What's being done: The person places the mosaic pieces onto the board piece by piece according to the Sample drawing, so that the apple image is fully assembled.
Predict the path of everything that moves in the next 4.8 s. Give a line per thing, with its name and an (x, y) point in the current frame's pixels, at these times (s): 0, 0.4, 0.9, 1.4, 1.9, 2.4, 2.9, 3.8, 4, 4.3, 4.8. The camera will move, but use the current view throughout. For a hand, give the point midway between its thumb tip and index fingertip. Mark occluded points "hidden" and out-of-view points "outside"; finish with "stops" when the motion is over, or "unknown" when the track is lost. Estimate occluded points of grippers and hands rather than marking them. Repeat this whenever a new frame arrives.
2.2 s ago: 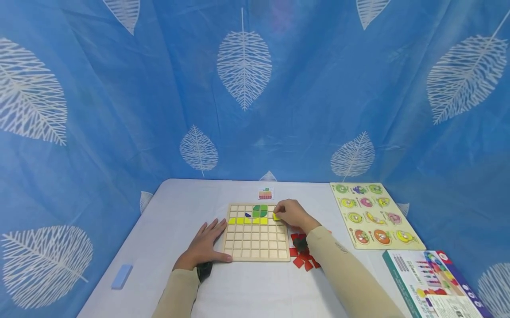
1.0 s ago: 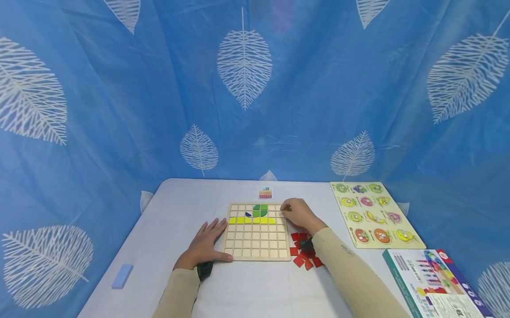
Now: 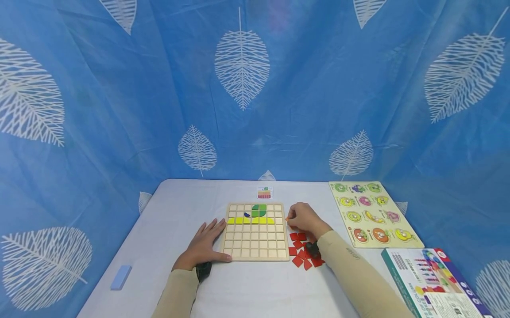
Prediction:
orange square tile: (288, 218) (288, 218) (287, 218) (277, 219) (254, 226) (236, 227) (229, 226) stops
right hand: (291, 223) (290, 223) (289, 221) (278, 221) (255, 229) (237, 230) (232, 230) (257, 223) (271, 219) (292, 219) (303, 225)

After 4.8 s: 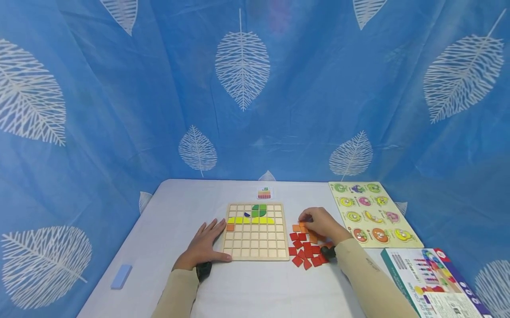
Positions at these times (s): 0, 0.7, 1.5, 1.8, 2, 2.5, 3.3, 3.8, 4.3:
orange square tile: (303, 224) (302, 224) (284, 220) (271, 222) (262, 225) (245, 230) (237, 227) stops
right hand: (303, 225) (303, 226) (285, 222) (272, 224) (263, 227) (246, 232) (240, 231) (241, 231) (277, 221)

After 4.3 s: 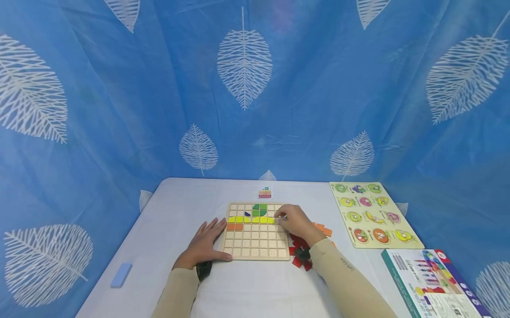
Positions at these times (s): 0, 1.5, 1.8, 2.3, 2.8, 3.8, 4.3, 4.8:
orange square tile: hidden (294, 226) (285, 225) (260, 229) (246, 228) stops
right hand: (278, 220) (296, 229) (286, 227) (261, 231) (248, 231) (268, 221) (305, 227) (306, 234)

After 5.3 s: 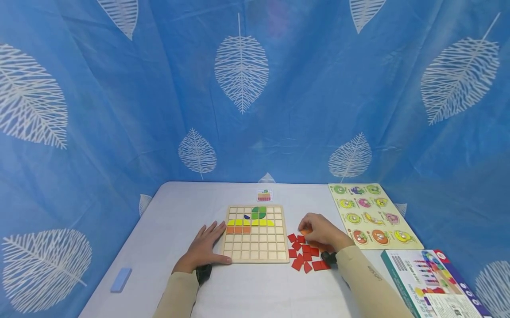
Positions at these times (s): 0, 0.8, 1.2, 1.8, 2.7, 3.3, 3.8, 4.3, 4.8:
orange square tile: (304, 232) (299, 227) (282, 226) (256, 230) stops
orange square tile: (312, 228) (312, 228) (312, 228) (312, 228) (312, 228) (312, 227) (312, 227) (304, 223) (284, 222)
right hand: (303, 235) (298, 230) (282, 229) (258, 233) (268, 228) (307, 225) (311, 228) (303, 225) (283, 225)

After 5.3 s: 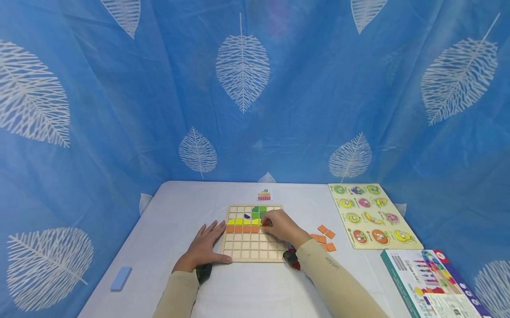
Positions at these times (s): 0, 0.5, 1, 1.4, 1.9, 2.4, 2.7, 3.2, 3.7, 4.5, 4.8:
orange square tile: (322, 229) (322, 229) (322, 229) (322, 229) (322, 229) (322, 229) (321, 228) (314, 221) (290, 222) (271, 230) (271, 230)
right hand: (263, 229) (261, 233) (266, 229) (283, 224) (311, 227) (321, 230) (321, 231) (312, 225) (289, 225) (271, 233) (271, 234)

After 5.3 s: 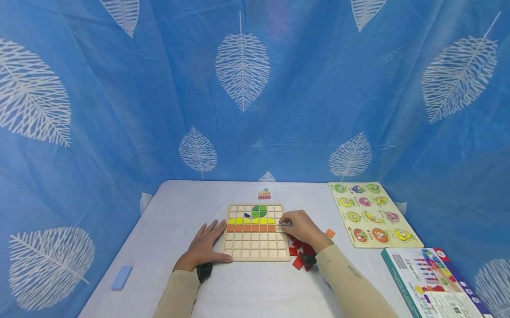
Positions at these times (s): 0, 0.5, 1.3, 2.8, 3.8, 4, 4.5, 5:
orange square tile: hidden hidden (316, 238) (266, 233) (229, 236) stops
right hand: (281, 228) (306, 235) (316, 239) (265, 235) (229, 239) (231, 239) (235, 236) (273, 227)

